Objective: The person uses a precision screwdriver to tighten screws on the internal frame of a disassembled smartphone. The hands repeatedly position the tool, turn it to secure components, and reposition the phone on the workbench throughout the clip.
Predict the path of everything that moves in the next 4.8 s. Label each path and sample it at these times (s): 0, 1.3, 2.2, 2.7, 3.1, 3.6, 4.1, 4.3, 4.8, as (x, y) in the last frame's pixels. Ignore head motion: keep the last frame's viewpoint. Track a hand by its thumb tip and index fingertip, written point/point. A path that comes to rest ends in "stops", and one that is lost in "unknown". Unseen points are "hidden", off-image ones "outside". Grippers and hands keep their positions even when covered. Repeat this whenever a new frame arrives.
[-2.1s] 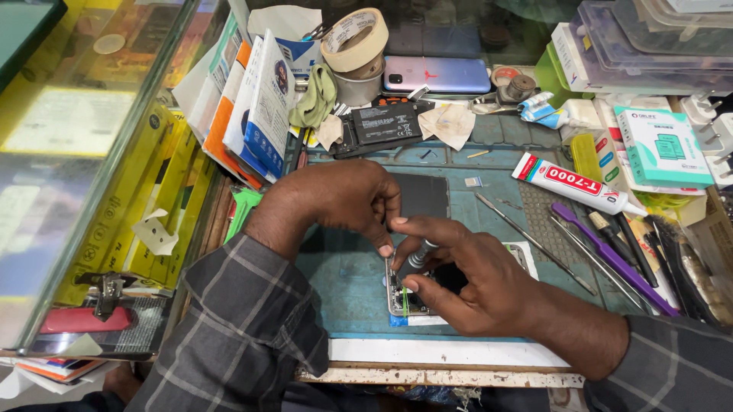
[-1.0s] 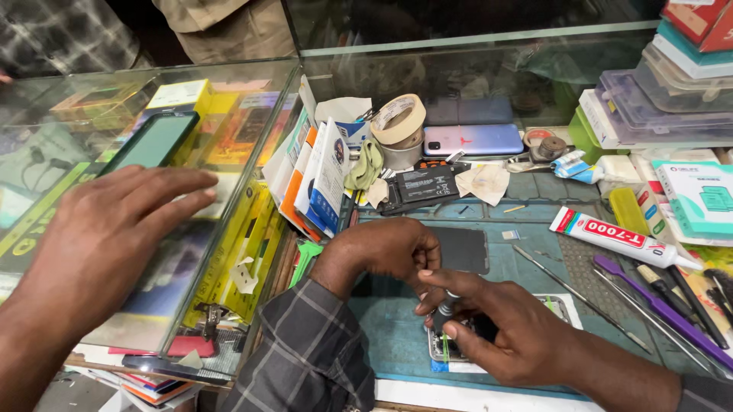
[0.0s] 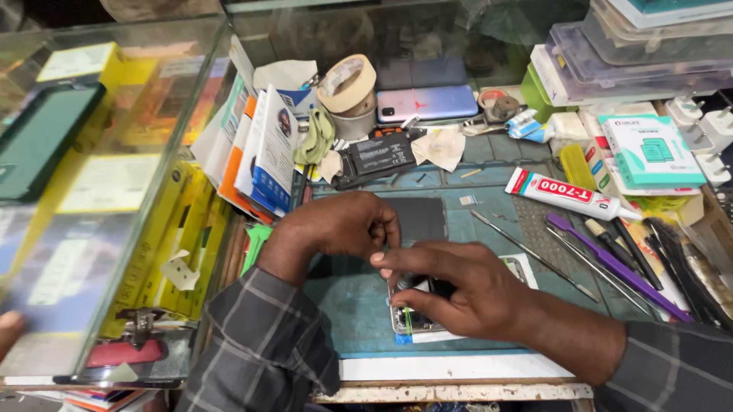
grey precision screwdriver: (407, 282) (399, 288) (401, 283) (405, 287) (409, 281) (408, 275) (481, 167) (476, 167) (471, 166)
left hand: (376, 266)/(383, 251) (374, 263)/(388, 247) (377, 275)/(386, 251) (381, 277)/(386, 250) (385, 272)/(390, 247) (384, 277)/(387, 245) (398, 241)/(404, 232) (407, 251)/(416, 241) (407, 245)/(408, 241)
right hand: (398, 304)/(374, 256) (403, 308)/(375, 258) (403, 312)/(381, 262) (407, 308)/(379, 254) (411, 311)/(388, 249) (410, 303)/(395, 241) (466, 177)/(491, 118) (460, 179)/(485, 119) (458, 177)/(481, 114)

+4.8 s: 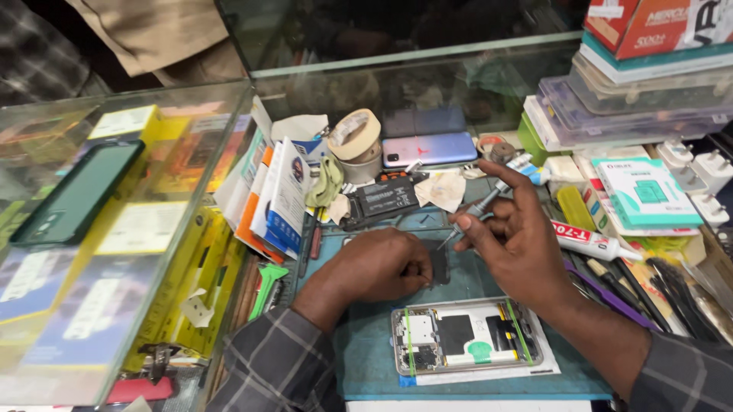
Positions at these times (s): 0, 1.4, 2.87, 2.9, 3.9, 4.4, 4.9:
grey precision screwdriver: (474, 212) (462, 230) (468, 221) (468, 221) (449, 257) (420, 280) (414, 289)
left hand: (416, 285)/(418, 281) (429, 253)/(436, 234) (418, 246)/(444, 214) (418, 247)/(444, 214) (388, 299)/(393, 275) (385, 313)/(392, 282) (387, 313)/(393, 281)
right hand: (463, 221)/(482, 165) (455, 248)/(465, 183) (465, 233)/(481, 172) (465, 233)/(481, 172) (443, 275)/(452, 211) (417, 303)/(410, 252) (413, 313)/(401, 261)

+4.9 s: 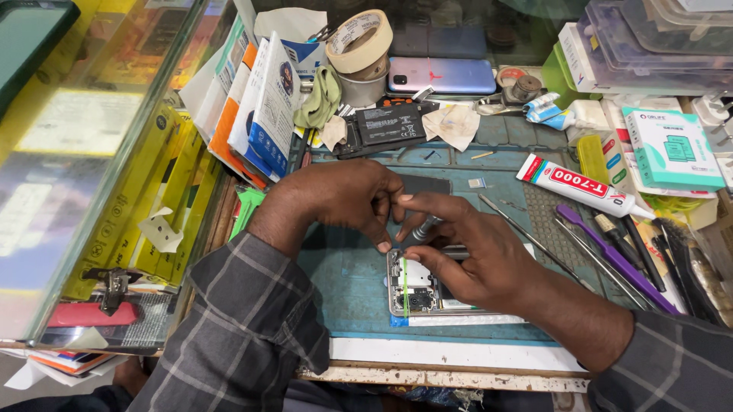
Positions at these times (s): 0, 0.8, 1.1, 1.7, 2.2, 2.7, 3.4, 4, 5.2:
grey precision screwdriver: (421, 231) (403, 242) (408, 242) (422, 237) (422, 239) (417, 240) (423, 239) (499, 157) (501, 159)
opened smartphone with green rubber bands: (456, 280) (456, 283) (458, 284) (460, 286) (461, 287) (458, 289) (458, 288) (469, 291) (469, 291)
left hand: (382, 254)/(391, 220) (380, 248)/(390, 222) (383, 250)/(391, 219) (385, 259)/(391, 218) (382, 255)/(386, 218) (383, 255)/(390, 218) (382, 253)/(391, 222) (406, 236)/(413, 222) (419, 228)/(421, 221)
right hand: (415, 257)/(411, 198) (402, 264)/(386, 207) (404, 267)/(390, 209) (401, 270)/(395, 207) (406, 266)/(392, 208) (405, 267)/(391, 209) (416, 256)/(410, 199) (487, 165)/(517, 104) (489, 166)/(517, 105)

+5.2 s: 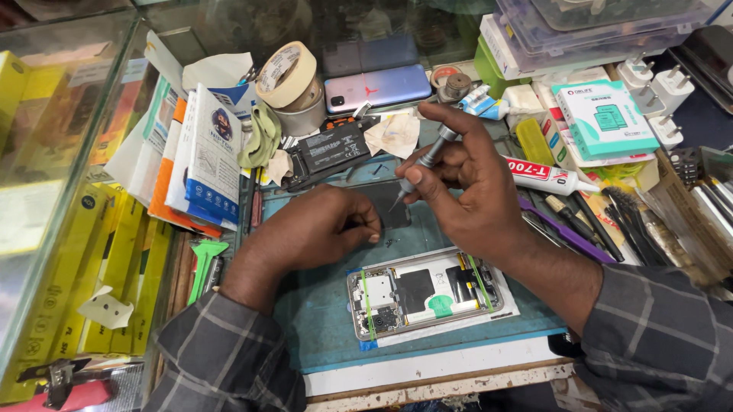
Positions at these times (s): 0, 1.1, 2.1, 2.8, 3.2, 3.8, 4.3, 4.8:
grey precision screwdriver: (424, 164) (415, 178) (409, 177) (410, 181) (482, 179) (524, 245) (507, 255) (500, 269)
opened smartphone with green rubber bands: (425, 295) (425, 295) (425, 295) (425, 295) (418, 287) (421, 280) stops
left hand: (370, 241)/(372, 234) (372, 209)/(373, 215) (385, 227)/(392, 221) (387, 238)/(397, 214) (399, 308)/(393, 231) (419, 328)/(407, 246) stops
right hand: (413, 173)/(426, 110) (406, 189)/(415, 123) (400, 191)/(403, 124) (395, 197)/(396, 130) (464, 200)/(480, 124) (516, 267)/(521, 204) (494, 278)/(496, 219) (490, 293)/(491, 236)

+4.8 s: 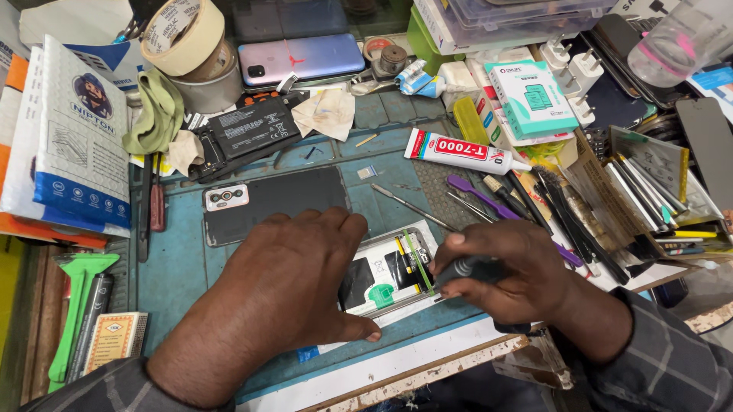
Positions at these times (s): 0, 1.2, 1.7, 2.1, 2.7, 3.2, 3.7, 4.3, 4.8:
grey precision screwdriver: (458, 269) (453, 272) (454, 267) (454, 267) (453, 274) (471, 255) (475, 241) (479, 245) (479, 234)
left hand: (365, 339)/(347, 248) (365, 338)/(349, 246) (366, 339)/(348, 250) (365, 337)/(349, 247) (366, 341)/(355, 243) (357, 319)/(339, 250) (305, 231)/(308, 223) (334, 207)/(323, 206) (383, 255)/(380, 250)
right hand: (445, 293)/(450, 236) (449, 296)/(439, 246) (452, 297)/(443, 236) (456, 299)/(448, 240) (447, 301)/(442, 251) (458, 284)/(469, 212) (454, 267)/(470, 195) (460, 272)/(474, 196) (459, 261)/(488, 191)

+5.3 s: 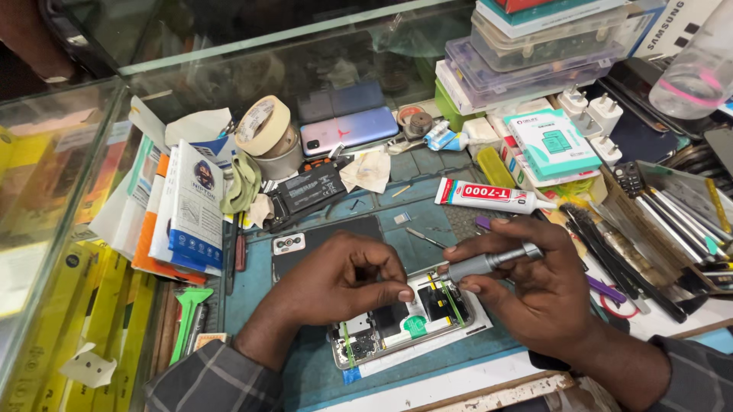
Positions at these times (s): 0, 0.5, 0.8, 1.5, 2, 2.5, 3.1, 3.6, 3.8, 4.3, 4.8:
grey precision screwdriver: (481, 264) (468, 274) (465, 269) (482, 260) (486, 279) (480, 286) (485, 293) (490, 294) (481, 295) stops
left hand: (409, 299)/(402, 299) (412, 313)/(408, 308) (413, 308)/(411, 308) (401, 305)/(399, 289) (380, 320)/(374, 280) (381, 322)/(376, 281) (369, 321)/(362, 290) stops
right hand: (472, 286)/(497, 227) (464, 296)/(479, 235) (462, 291)/(471, 226) (478, 283)/(490, 210) (480, 302)/(472, 252) (472, 311)/(462, 265) (484, 318)/(462, 266) (490, 321)/(468, 271) (494, 317)/(468, 269) (489, 316)/(465, 265) (487, 321)/(461, 268)

